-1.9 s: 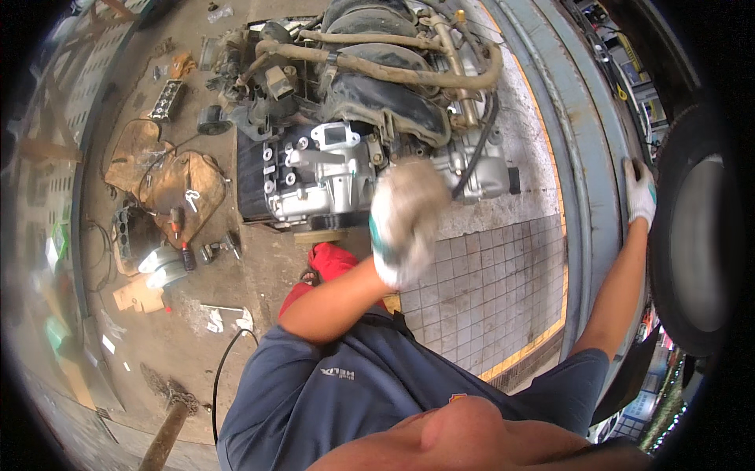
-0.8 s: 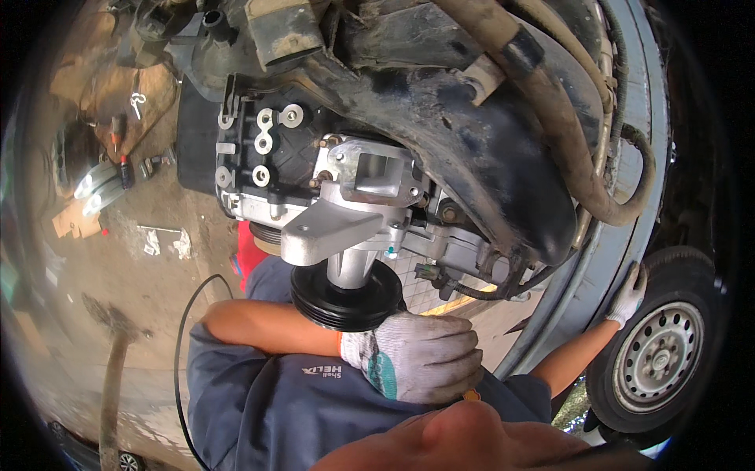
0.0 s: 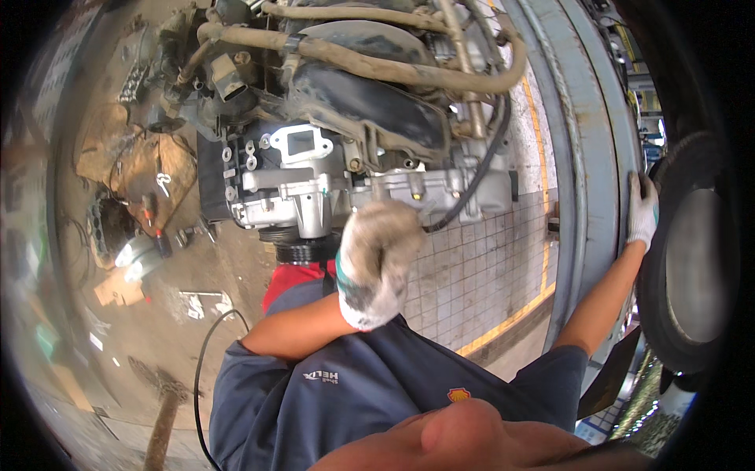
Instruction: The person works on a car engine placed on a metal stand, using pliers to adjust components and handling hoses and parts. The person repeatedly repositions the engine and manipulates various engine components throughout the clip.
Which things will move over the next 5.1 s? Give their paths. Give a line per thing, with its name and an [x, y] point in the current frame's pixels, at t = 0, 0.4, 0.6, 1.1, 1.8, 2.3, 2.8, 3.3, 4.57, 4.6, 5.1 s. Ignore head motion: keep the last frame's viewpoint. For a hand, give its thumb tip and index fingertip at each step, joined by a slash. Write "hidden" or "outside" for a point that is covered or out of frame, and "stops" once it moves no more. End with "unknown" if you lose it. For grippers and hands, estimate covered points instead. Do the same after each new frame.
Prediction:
black intake manifold with dusty hoses: [324, 59] [324, 59] [324, 59] [324, 59] [324, 59] [324, 59] [316, 53] [337, 70] [364, 79] [365, 81] [331, 54]
left hand: [404, 243]/[409, 229] [388, 175]/[376, 159] [369, 164]/[359, 150] [370, 140]/[361, 125] [388, 128]/[372, 120] [411, 225]/[382, 180] [153, 44]/[162, 31] [156, 53]/[177, 34] [176, 46]/[177, 35] [176, 47]/[177, 35] [282, 216]/[294, 192]
right hand: [633, 175]/[643, 175] [625, 164]/[636, 164] [625, 161]/[638, 162] [624, 160]/[635, 156] [524, 120]/[516, 63] [442, 207]/[446, 187] [407, 175]/[424, 169] [428, 174]/[439, 183] [405, 196]/[407, 188] [402, 196]/[404, 188] [460, 187]/[503, 172]

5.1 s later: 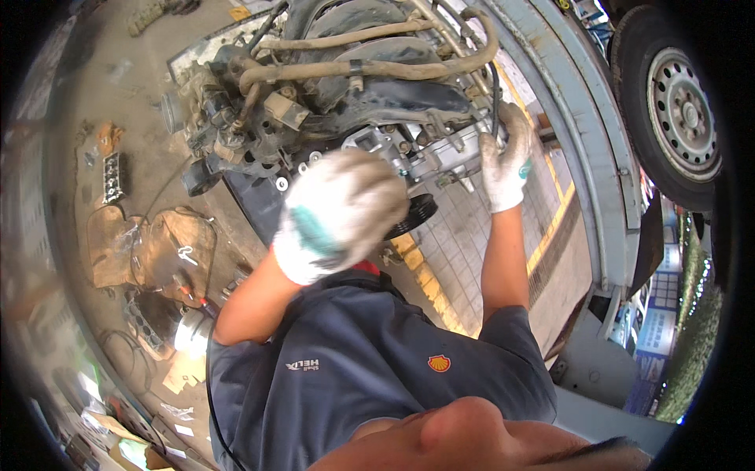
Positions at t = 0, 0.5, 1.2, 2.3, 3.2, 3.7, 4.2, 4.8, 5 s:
left hand: [381, 202]/[389, 178] [388, 142]/[387, 126] [397, 137]/[381, 123] [168, 161]/[153, 145] [202, 117]/[167, 120] [205, 118]/[163, 115] [206, 125]/[171, 107] [201, 117]/[166, 115] [206, 123]/[166, 116]
right hand: [479, 133]/[501, 109] [466, 135]/[487, 108] [466, 138]/[486, 111] [452, 143]/[460, 139] [452, 143]/[468, 137] [455, 144]/[472, 136] [452, 144]/[467, 135] [451, 146]/[460, 135] [450, 144]/[460, 137]

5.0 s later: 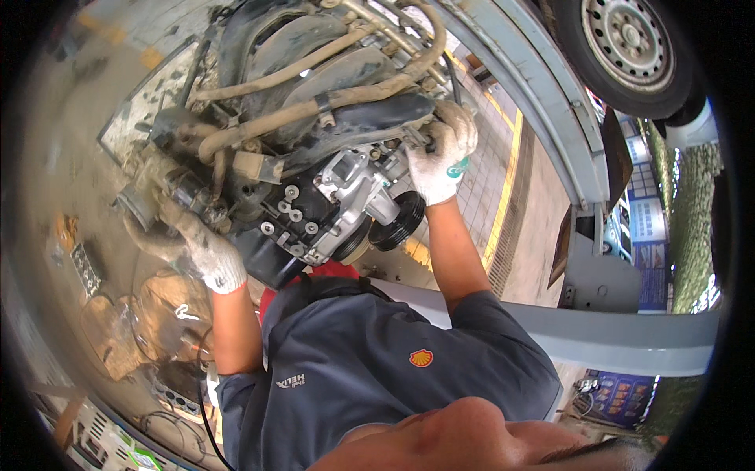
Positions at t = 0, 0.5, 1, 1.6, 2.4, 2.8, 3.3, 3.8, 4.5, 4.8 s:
black intake manifold with dusty hoses: [304, 114] [308, 105] [303, 105] [302, 101] [301, 103] [304, 95] [300, 98] [301, 104] stops
left hand: [177, 204]/[130, 210] [170, 207]/[128, 210] [163, 209]/[128, 207] [163, 213]/[127, 210] [163, 207]/[127, 212] [167, 211]/[138, 201] [168, 202]/[131, 203] [168, 212]/[133, 209] [179, 207]/[140, 202] [173, 204]/[131, 204]

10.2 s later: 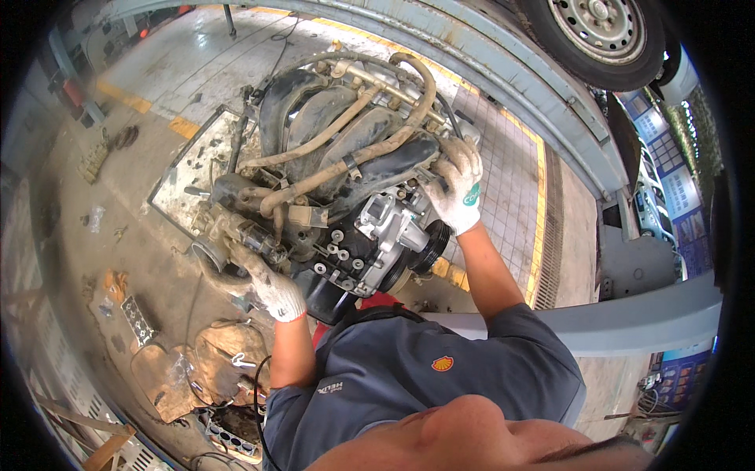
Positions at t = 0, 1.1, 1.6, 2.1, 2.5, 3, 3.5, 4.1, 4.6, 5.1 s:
left hand: [251, 256]/[226, 242] [248, 253]/[221, 242] [232, 255]/[198, 254] [388, 251]/[378, 236] [427, 178]/[402, 174] [399, 171]/[383, 175] [405, 167]/[391, 172] [405, 166]/[393, 170] [421, 163]/[393, 167] [432, 161]/[414, 164]
right hand: [428, 180]/[437, 167] [428, 178]/[436, 164] [418, 171]/[433, 164] [483, 167]/[486, 153] [466, 140]/[455, 123] [459, 139]/[445, 125] [463, 139]/[444, 124] [464, 139]/[442, 122] [463, 135]/[443, 122] [457, 75]/[439, 56]

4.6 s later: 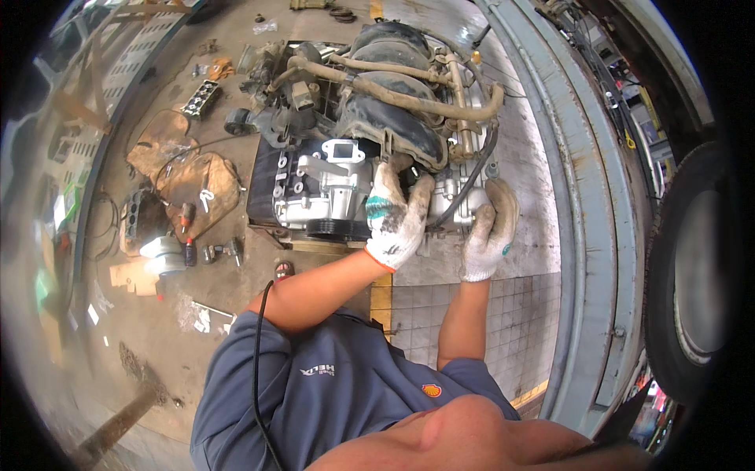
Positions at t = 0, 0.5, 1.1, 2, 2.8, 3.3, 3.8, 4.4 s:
left hand: [427, 179]/[406, 159] [436, 189]/[422, 176] [425, 166]/[417, 158] [434, 161]/[421, 152] [447, 167]/[433, 156] [432, 168]/[422, 159] [424, 169]/[413, 162] [406, 168]/[402, 167]
right hand: [487, 203]/[488, 186] [528, 134]/[535, 118] [426, 62]/[424, 39] [442, 55]/[432, 40] [455, 49]/[445, 32] [449, 61]/[441, 42] [432, 70]/[426, 51] [420, 73]/[410, 61]

